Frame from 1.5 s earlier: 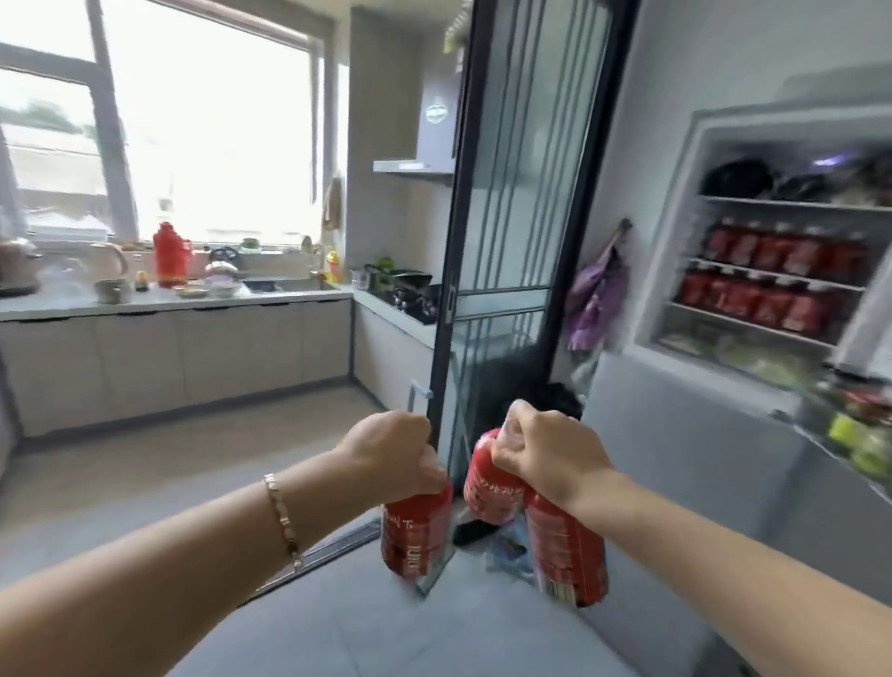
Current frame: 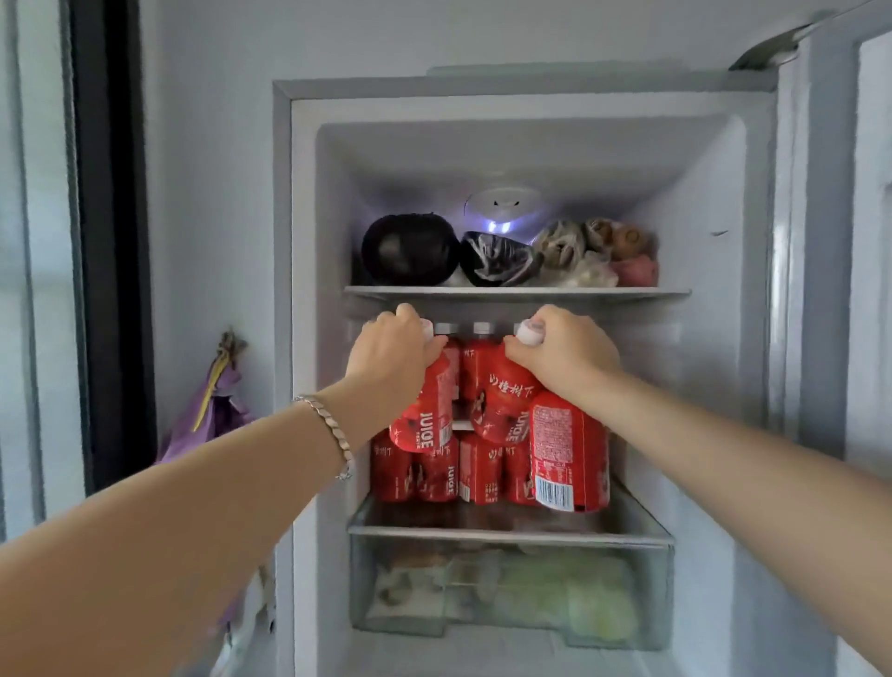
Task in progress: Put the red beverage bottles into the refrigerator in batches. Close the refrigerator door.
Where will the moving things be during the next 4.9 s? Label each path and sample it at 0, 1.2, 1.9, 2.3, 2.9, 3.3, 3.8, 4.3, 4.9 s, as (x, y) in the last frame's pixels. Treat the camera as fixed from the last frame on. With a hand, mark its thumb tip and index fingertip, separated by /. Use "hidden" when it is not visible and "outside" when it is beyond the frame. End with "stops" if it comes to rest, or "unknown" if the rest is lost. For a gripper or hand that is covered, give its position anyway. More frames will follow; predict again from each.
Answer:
red juice bottles with white caps: (422, 402) (425, 371) (426, 369) (427, 369) (426, 371) (423, 364) stops
red juice bottles with white caps: (544, 426) (544, 379) (544, 372) (543, 365) stops
gray refrigerator door with magnets: (853, 363) (853, 363) (853, 363) (853, 363) (853, 363) (853, 363) (853, 363) (853, 363) outside
left hand: (432, 327)/(409, 328) (474, 370)/(454, 318) (471, 368)/(461, 328) (470, 376)/(415, 320) (405, 378)/(413, 333) (447, 400)/(440, 396) (597, 572)/(578, 580) outside unknown
right hand: (507, 337)/(526, 336) (547, 296)/(555, 327) (546, 369)/(571, 348) (494, 387)/(520, 339) (434, 403)/(449, 399) (475, 414)/(473, 423) (707, 584)/(691, 599) unknown

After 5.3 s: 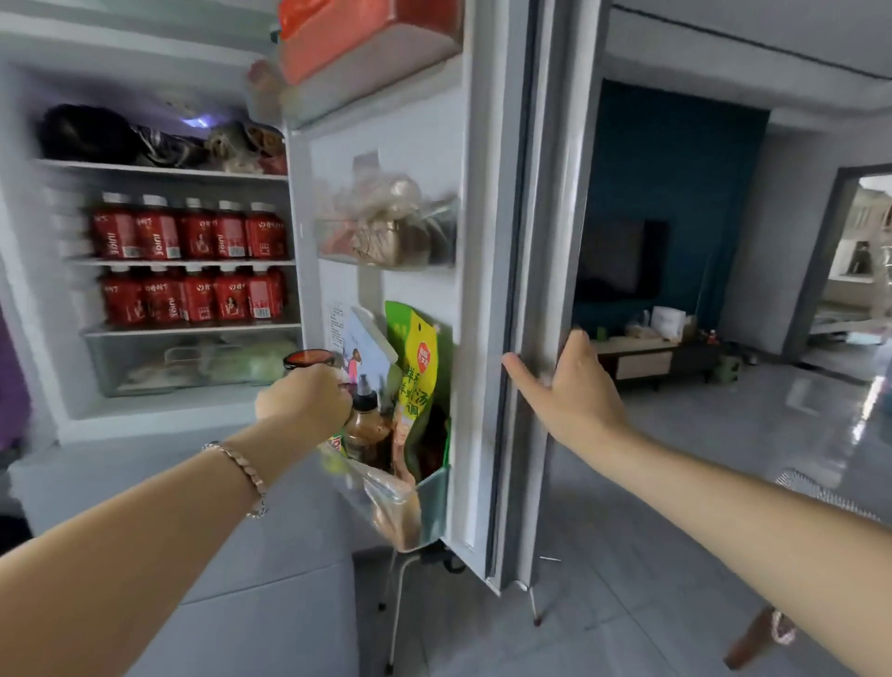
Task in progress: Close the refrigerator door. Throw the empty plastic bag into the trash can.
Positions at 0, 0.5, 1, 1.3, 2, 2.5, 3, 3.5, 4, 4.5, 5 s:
gray refrigerator door with magnets: (425, 279) (42, 331) outside outside outside outside hidden hidden hidden hidden hidden
left hand: (331, 388)/(332, 403) (1, 438)/outside outside outside outside outside unknown
right hand: (507, 354)/(553, 359) (112, 463)/(134, 439) outside outside outside outside unknown

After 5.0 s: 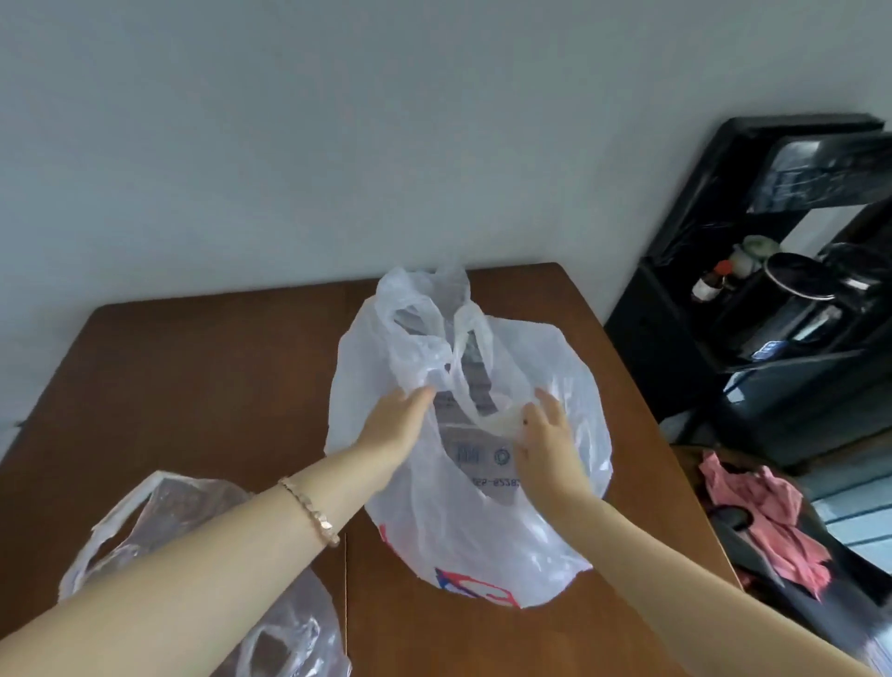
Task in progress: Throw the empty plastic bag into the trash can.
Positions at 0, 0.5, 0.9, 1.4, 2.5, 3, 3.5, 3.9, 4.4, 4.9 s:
large white printed plastic bag: (467, 440) (504, 473) (575, 439) (600, 483) outside outside outside outside stops
left hand: (429, 382)/(416, 391) (455, 426)/(471, 397) (608, 516)/(630, 468) (592, 555)/(689, 394) outside outside outside outside outside outside/(380, 560)
right hand: (521, 435)/(515, 420) (633, 417)/(639, 421) (561, 439)/(581, 428) (665, 479)/(630, 432) outside outside outside outside outside outside/(505, 670)

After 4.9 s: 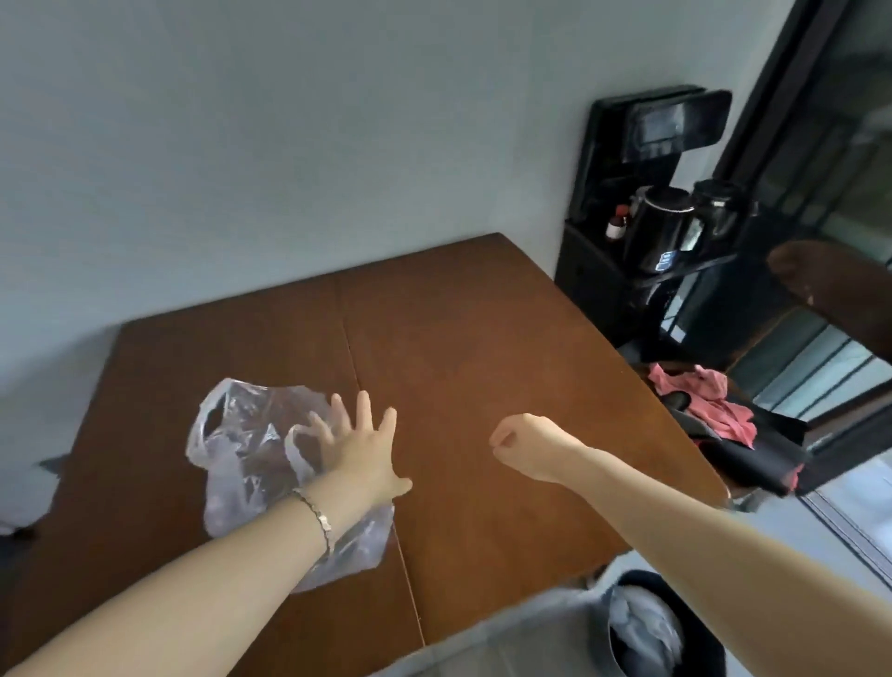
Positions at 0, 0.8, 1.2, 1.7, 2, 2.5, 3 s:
small clear plastic bag: (279, 475) (400, 443) (532, 454) (768, 599) (755, 621) (664, 638) (653, 639)
left hand: (412, 469)/(392, 398) (389, 396)/(395, 384) (510, 469)/(521, 418) (769, 564)/(766, 573) (754, 576)/(752, 575) (649, 604)/(637, 609) (657, 600)/(653, 582)
right hand: (500, 445)/(488, 444) (396, 436)/(397, 421) (549, 445)/(544, 412) (809, 575)/(818, 572) (816, 640)/(813, 613) (693, 663)/(690, 655) (656, 652)/(658, 640)

